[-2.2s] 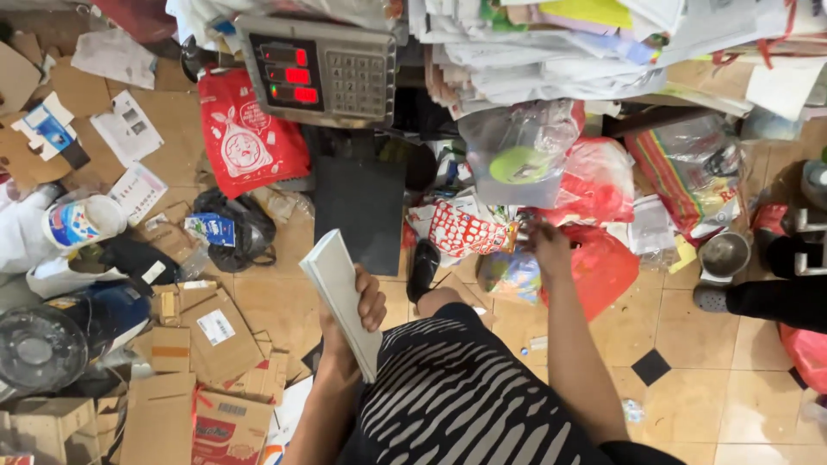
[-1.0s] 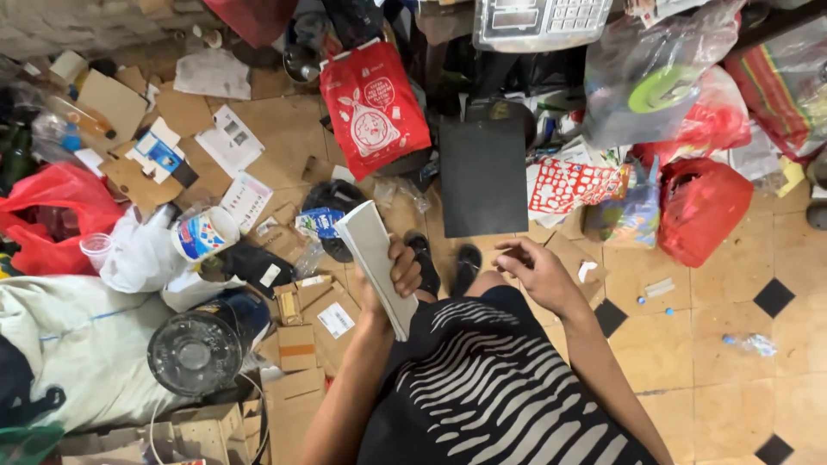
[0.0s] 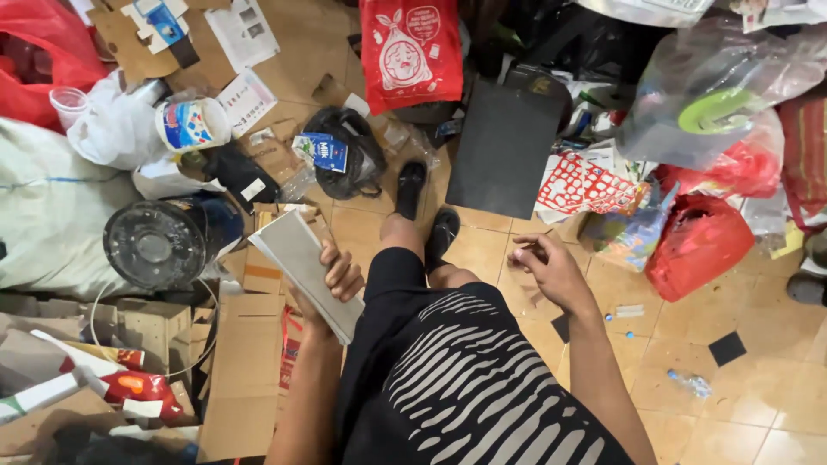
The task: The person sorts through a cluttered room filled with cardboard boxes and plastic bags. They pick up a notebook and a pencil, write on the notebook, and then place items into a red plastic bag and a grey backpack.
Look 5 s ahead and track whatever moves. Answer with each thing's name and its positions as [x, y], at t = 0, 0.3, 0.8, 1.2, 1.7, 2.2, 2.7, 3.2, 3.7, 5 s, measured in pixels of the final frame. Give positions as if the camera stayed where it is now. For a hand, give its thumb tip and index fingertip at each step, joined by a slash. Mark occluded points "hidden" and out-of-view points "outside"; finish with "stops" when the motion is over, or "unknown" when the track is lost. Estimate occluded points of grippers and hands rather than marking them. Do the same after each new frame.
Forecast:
white lined notebook: [308, 271] [312, 247] [326, 166] [345, 140] [346, 159] [354, 157] [359, 152] [356, 141] [352, 146] [391, 82]
red tote bag with white cartoon print: [411, 49] [411, 49] [411, 49] [411, 49] outside outside [440, 12] [422, 58] [450, 79] [406, 47]
left hand: [291, 254]/[327, 258] [294, 233]/[325, 238] [302, 142]/[333, 162] [332, 119]/[353, 136] [334, 140]/[354, 153] [339, 139]/[362, 152] [343, 133]/[368, 148] [341, 118]/[367, 137] [341, 118]/[363, 140] [344, 61]/[399, 71]
right hand: [520, 251]/[517, 241] [510, 238]/[510, 229] [481, 168]/[485, 162] [431, 10]/[431, 5] outside outside [470, 68]/[481, 76] [457, 105]/[460, 119] [484, 82]/[481, 92] [441, 105]/[445, 92]

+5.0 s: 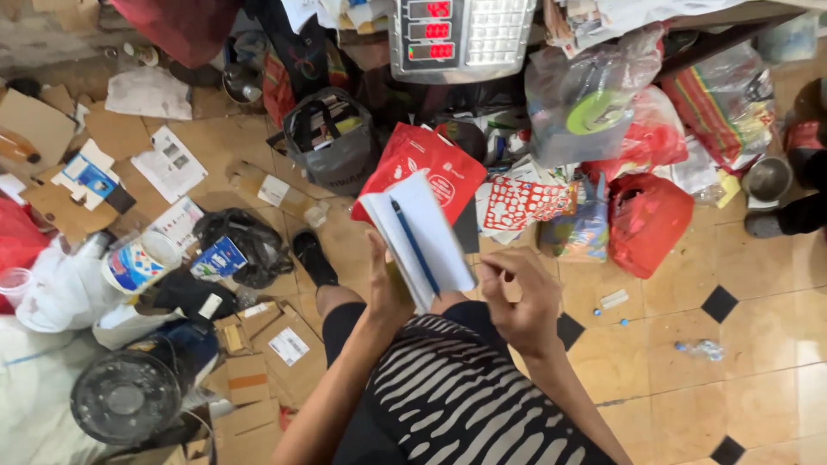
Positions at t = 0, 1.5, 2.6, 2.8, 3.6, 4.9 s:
white lined notebook: [416, 239] [442, 213] [331, 208] [318, 215] [470, 188] [450, 218]
blue pencil: [415, 245] [451, 216] [589, 247] [593, 246] [554, 350] outside
left hand: [367, 237]/[420, 223] [398, 233]/[431, 221] [317, 234]/[332, 212] [305, 248]/[318, 221] [437, 276]/[437, 206] [427, 356]/[420, 274]
right hand: [482, 267]/[483, 254] [458, 264]/[469, 258] [564, 253]/[562, 251] [565, 249]/[568, 245] [496, 304]/[495, 287] [446, 376]/[474, 376]

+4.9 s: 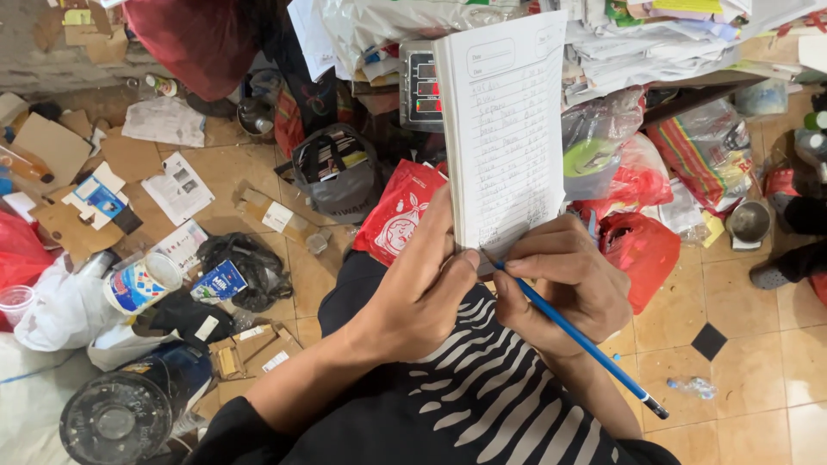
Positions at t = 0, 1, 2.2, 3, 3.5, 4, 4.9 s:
white lined notebook: [503, 132] [487, 143] [481, 148] [483, 150] [478, 147] [504, 177] [476, 229]
blue pencil: [578, 336] [573, 335] [576, 331] [573, 332] [574, 333] [651, 275] [790, 408]
left hand: [471, 259]/[475, 179] [465, 261]/[473, 179] [461, 263]/[469, 178] [462, 264]/[465, 179] [458, 265]/[468, 183] [458, 265]/[475, 189] [441, 252]/[451, 229]
right hand: [491, 266]/[518, 257] [487, 267]/[510, 260] [488, 269]/[511, 261] [488, 266]/[512, 260] [486, 265]/[511, 259] [624, 210]/[623, 199] [714, 341]/[685, 318]

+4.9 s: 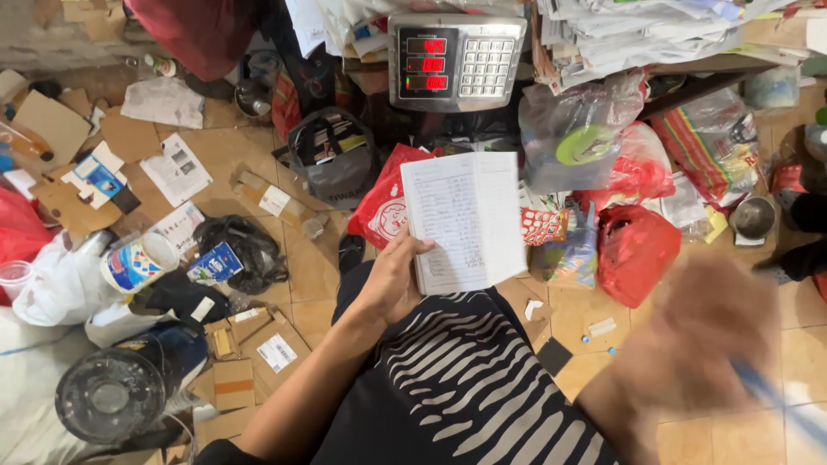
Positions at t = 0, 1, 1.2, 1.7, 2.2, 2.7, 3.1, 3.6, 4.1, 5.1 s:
white lined notebook: [464, 221] [486, 220] [476, 206] [473, 186] [469, 185] [464, 184] [461, 184] [501, 212] [484, 192] [477, 195]
blue pencil: [775, 398] [694, 322] [656, 257] [621, 294] [595, 309] [586, 309] [589, 309] [619, 294] [605, 314] [603, 317]
left hand: [430, 245]/[439, 221] [439, 250]/[455, 215] [438, 245]/[453, 209] [468, 258]/[457, 212] [467, 258]/[460, 206] [466, 260]/[457, 209] [466, 263]/[455, 208] [492, 257]/[480, 208] [478, 257]/[470, 204] [477, 268]/[468, 211]
right hand: [702, 334]/[673, 310] [616, 316]/[570, 287] [585, 277]/[530, 271] [525, 267]/[532, 256] [500, 268]/[516, 260] [493, 270]/[509, 260] [493, 271]/[511, 262] [540, 264]/[551, 254] [512, 275]/[527, 267] [509, 282]/[525, 271]

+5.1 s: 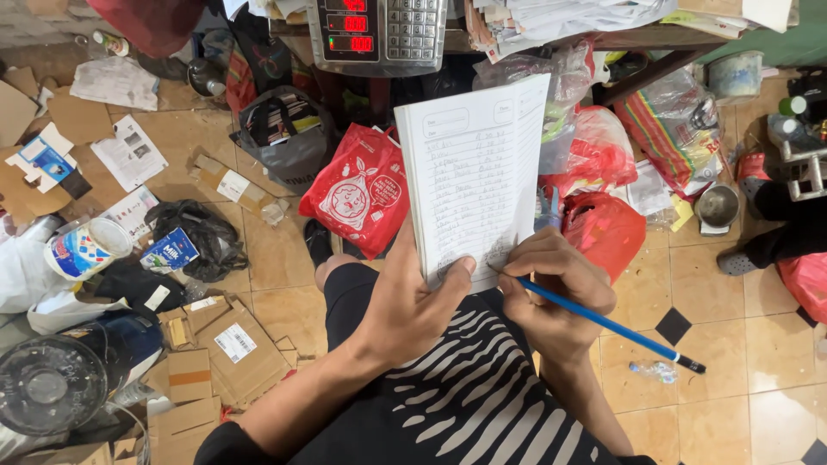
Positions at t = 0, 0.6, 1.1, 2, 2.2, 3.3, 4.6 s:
white lined notebook: [472, 181] [469, 175] [471, 178] [466, 173] [469, 173] [462, 171] [457, 158]
blue pencil: [598, 319] [598, 328] [601, 332] [605, 328] [600, 329] [600, 337] [550, 244]
left hand: [468, 260]/[461, 197] [464, 265]/[457, 205] [468, 268]/[460, 202] [465, 268]/[460, 202] [465, 268]/[459, 202] [459, 270]/[453, 208] [441, 211]/[421, 154]
right hand: [501, 275]/[519, 265] [500, 275]/[521, 269] [502, 276]/[523, 271] [506, 279]/[525, 270] [500, 277]/[522, 269] [502, 277]/[524, 272] [497, 197]/[525, 171]

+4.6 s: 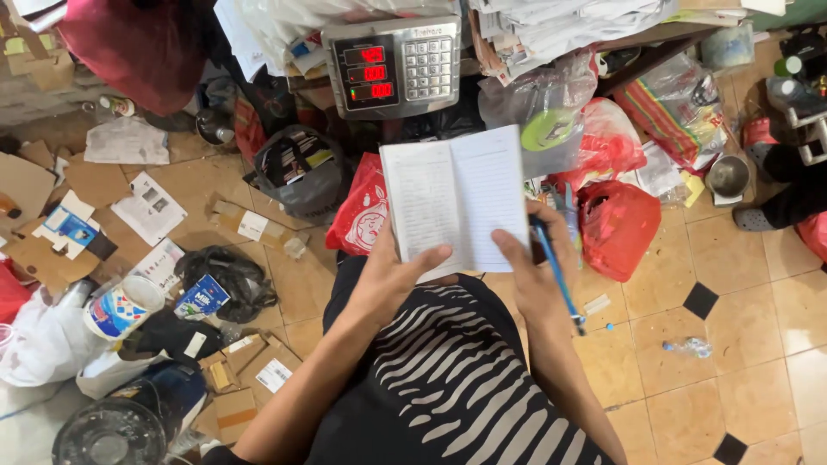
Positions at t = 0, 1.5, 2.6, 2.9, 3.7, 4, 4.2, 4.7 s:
white lined notebook: [456, 204] [474, 155] [461, 164] [460, 159] [465, 158] [459, 159] [371, 129] [431, 231]
blue pencil: [556, 271] [591, 331] [594, 339] [593, 344] [599, 353] [638, 314] [651, 284] [523, 273]
left hand: [446, 252]/[424, 204] [456, 268]/[447, 209] [452, 275]/[447, 221] [453, 277]/[447, 223] [451, 278]/[448, 224] [444, 263]/[461, 214] [390, 245]/[398, 188] [404, 280]/[398, 245]
right hand: [498, 233]/[520, 207] [506, 269]/[531, 268] [506, 274]/[530, 274] [510, 273]/[535, 273] [509, 279]/[533, 279] [583, 266]/[575, 261] [630, 236]/[615, 225] [478, 248]/[489, 221]

